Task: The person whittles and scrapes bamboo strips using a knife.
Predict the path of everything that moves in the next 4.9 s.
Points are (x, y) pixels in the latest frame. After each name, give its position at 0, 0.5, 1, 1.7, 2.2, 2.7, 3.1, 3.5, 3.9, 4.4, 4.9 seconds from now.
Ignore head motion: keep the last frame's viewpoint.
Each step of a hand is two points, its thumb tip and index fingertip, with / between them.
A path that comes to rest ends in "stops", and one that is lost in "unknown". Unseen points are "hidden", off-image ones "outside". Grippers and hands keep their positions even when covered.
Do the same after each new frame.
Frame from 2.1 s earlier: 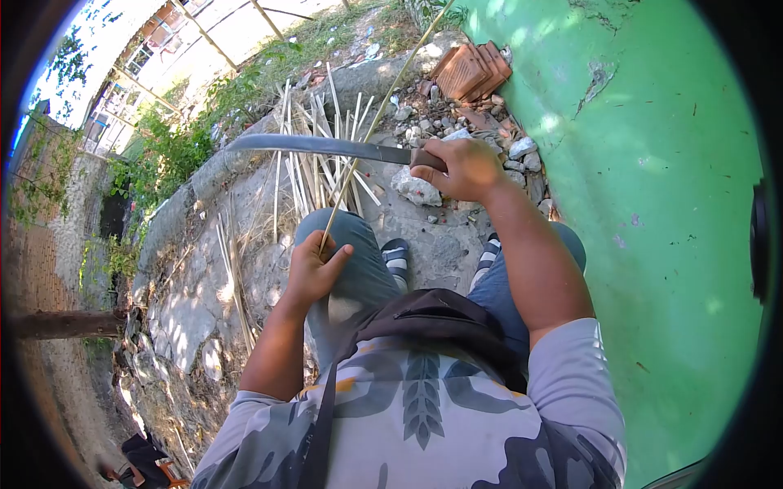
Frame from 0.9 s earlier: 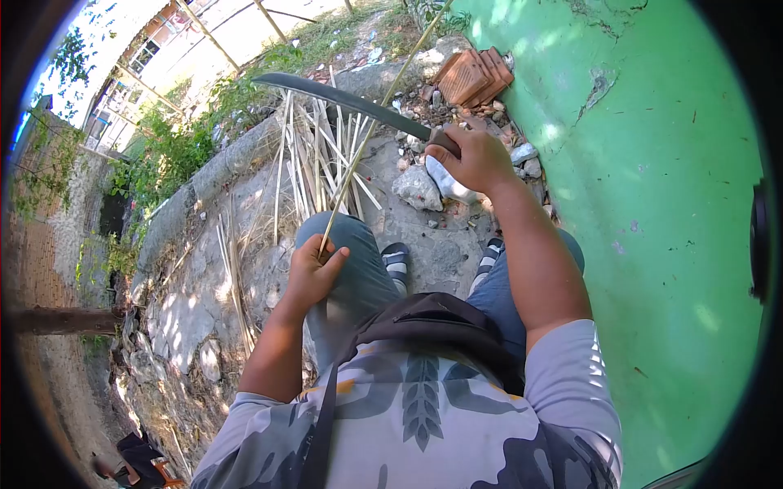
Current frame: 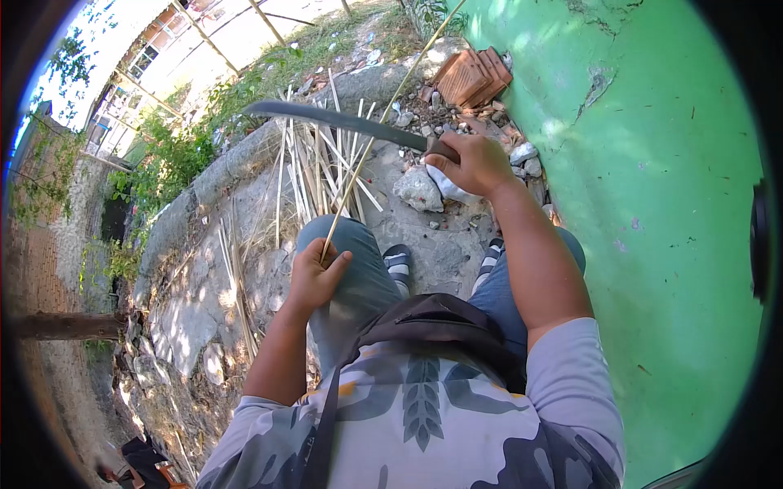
long knife with wooden handle: (357, 125) (357, 127) (356, 130) (374, 114) (374, 106) (355, 129) (349, 155) (351, 150) (355, 156) (349, 162) (348, 158)
long thin bamboo strip: (378, 127) (383, 123) (385, 113) (399, 117) (383, 125) (366, 126) (374, 131) (378, 132) (389, 134) (387, 134) (378, 135)
right hand: (426, 160)/(446, 152) (424, 164)/(444, 160) (422, 165)/(444, 157) (428, 156)/(448, 152) (425, 158)/(447, 153) (409, 171)/(434, 166) (411, 178)/(437, 171) (410, 177)/(435, 169) (415, 176)/(440, 170) (407, 182)/(430, 169) (408, 184)/(434, 171)

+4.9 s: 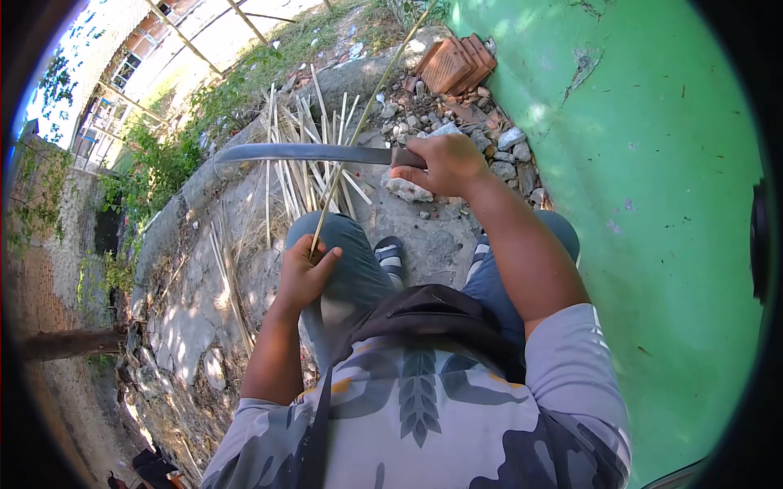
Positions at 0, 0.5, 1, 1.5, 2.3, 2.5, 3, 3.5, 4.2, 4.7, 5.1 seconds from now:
long knife with wooden handle: (330, 153) (333, 146) (333, 164) (328, 161) (351, 95) (324, 117) (325, 61) (300, 81) (332, 166) (319, 175) (334, 135)
long thin bamboo strip: (360, 127) (355, 126) (359, 125) (355, 127) (357, 122) (368, 116) (409, 138) (421, 143) (370, 139) (361, 129) (367, 125)
left hand: (338, 251)/(321, 257) (338, 249)/(322, 256) (339, 248)/(322, 255) (340, 249)/(322, 256) (339, 248)/(320, 253) (337, 248)/(321, 257) (323, 319)/(310, 327) (338, 305)/(304, 270) (339, 241)/(336, 251) (341, 232)/(324, 242) (350, 237)/(330, 242)
right hand: (393, 175)/(419, 160) (398, 165)/(424, 152) (391, 179)/(415, 163) (396, 172)/(418, 161) (407, 140)/(429, 141) (397, 164)/(419, 148) (394, 164)/(400, 147) (379, 178)/(388, 175) (399, 178)/(400, 138) (400, 189)/(410, 176) (409, 171)/(416, 163)

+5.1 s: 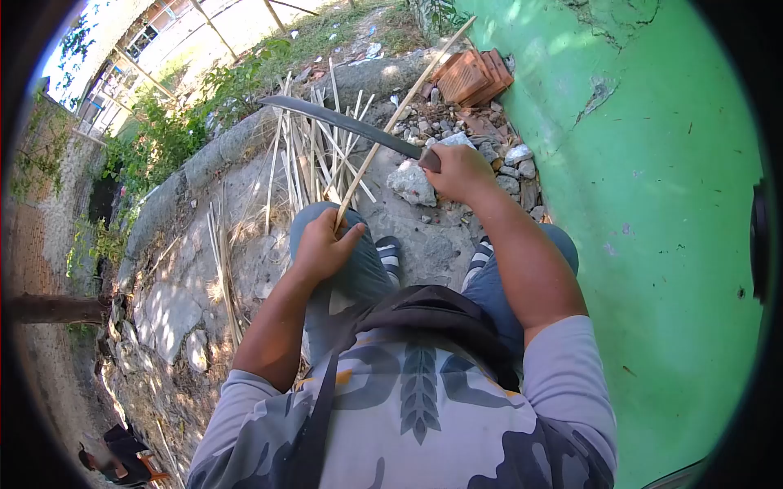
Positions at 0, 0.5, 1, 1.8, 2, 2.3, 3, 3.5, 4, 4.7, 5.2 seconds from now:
long knife with wooden handle: (357, 127) (358, 127) (340, 161) (341, 150) (333, 185) (343, 161) (370, 113) (376, 112) (375, 118) (354, 155) (367, 142)
long thin bamboo strip: (391, 122) (394, 119) (395, 117) (398, 117) (403, 124) (406, 127) (397, 127) (400, 129) (401, 131) (412, 131) (416, 124)
right hand: (426, 171)/(433, 164) (428, 169)/(431, 162) (415, 183)/(420, 175) (415, 180)/(421, 176) (414, 192)/(421, 189) (418, 179)/(426, 178) (434, 166)/(431, 160) (436, 160)/(441, 158) (436, 163)/(442, 162) (435, 178)/(432, 172) (448, 170)/(451, 164)

